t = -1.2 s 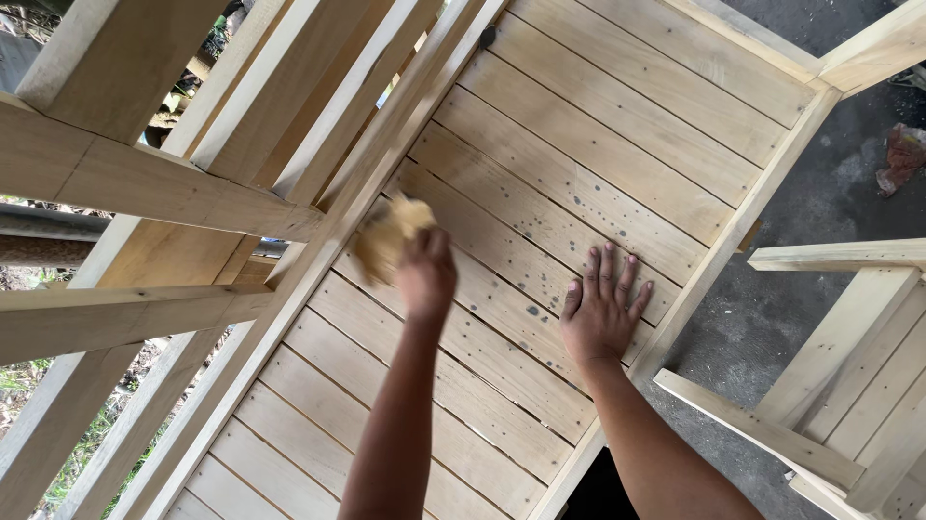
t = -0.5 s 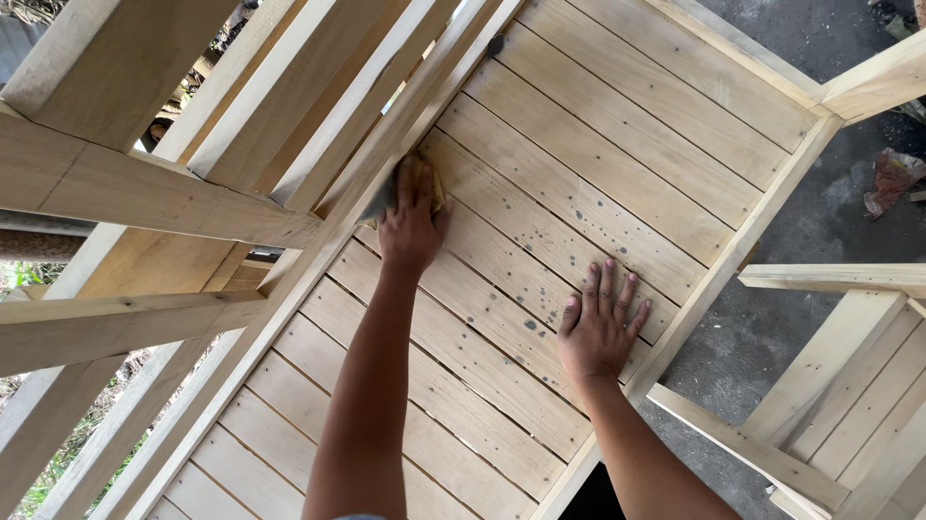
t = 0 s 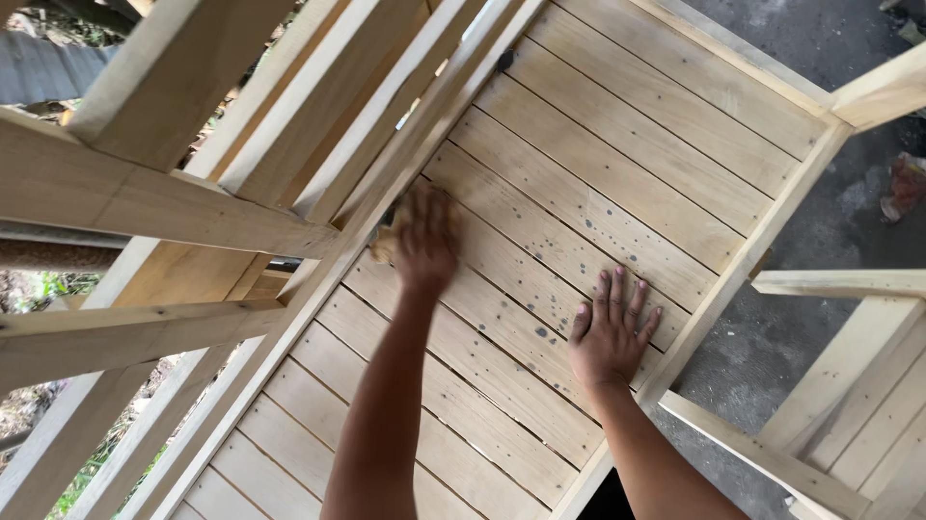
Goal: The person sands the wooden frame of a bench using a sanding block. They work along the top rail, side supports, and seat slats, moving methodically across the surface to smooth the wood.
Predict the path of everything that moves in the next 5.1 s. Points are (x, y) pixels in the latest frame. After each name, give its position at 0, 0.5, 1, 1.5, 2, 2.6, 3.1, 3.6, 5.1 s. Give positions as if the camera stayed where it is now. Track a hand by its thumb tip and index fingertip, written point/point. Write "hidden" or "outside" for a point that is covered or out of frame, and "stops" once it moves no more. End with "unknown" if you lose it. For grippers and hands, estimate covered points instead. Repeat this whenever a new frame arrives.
worn tan and gray sandpaper: (412, 225) (412, 213) (420, 210) (456, 226) (472, 242) (476, 247) (413, 215) (555, 287) (556, 215)
left hand: (459, 246)/(447, 230) (471, 216)/(463, 189) (476, 221)/(469, 193) (500, 223)/(491, 191) (507, 216)/(497, 184) (530, 241)/(524, 223) (474, 206)/(461, 174) (540, 265)/(546, 281) (425, 255)/(412, 232)
right hand: (585, 306)/(606, 271) (583, 305)/(605, 271) (581, 307)/(603, 272) (579, 307)/(600, 272) (579, 311)/(600, 276) (578, 309)/(600, 274) (580, 310)/(602, 275) (589, 303)/(603, 268) (510, 243)/(511, 207)

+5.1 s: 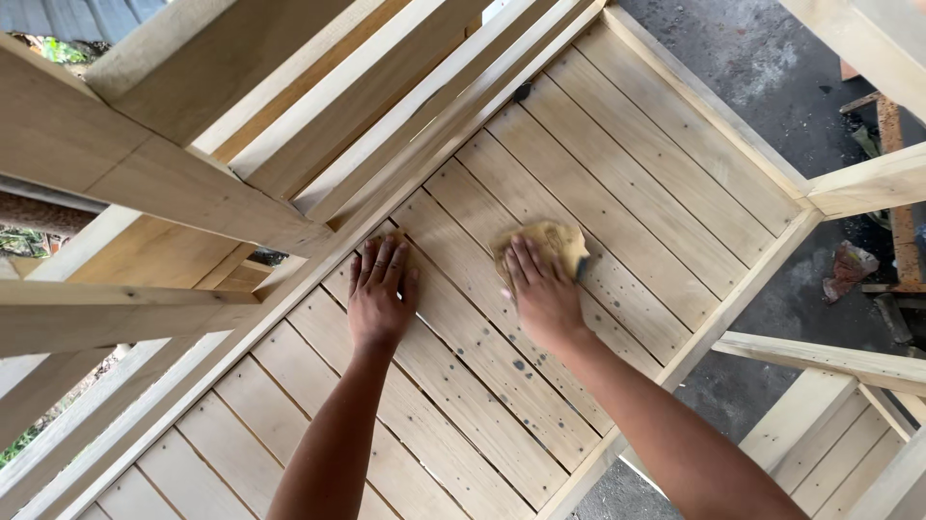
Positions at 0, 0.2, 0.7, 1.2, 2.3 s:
worn tan and gray sandpaper: (546, 250) (528, 219) (535, 215) (548, 250) (479, 184)
right hand: (496, 270)/(503, 234) (493, 258)/(509, 220) (496, 255)/(513, 215) (495, 268)/(509, 230) (439, 219)/(448, 194)

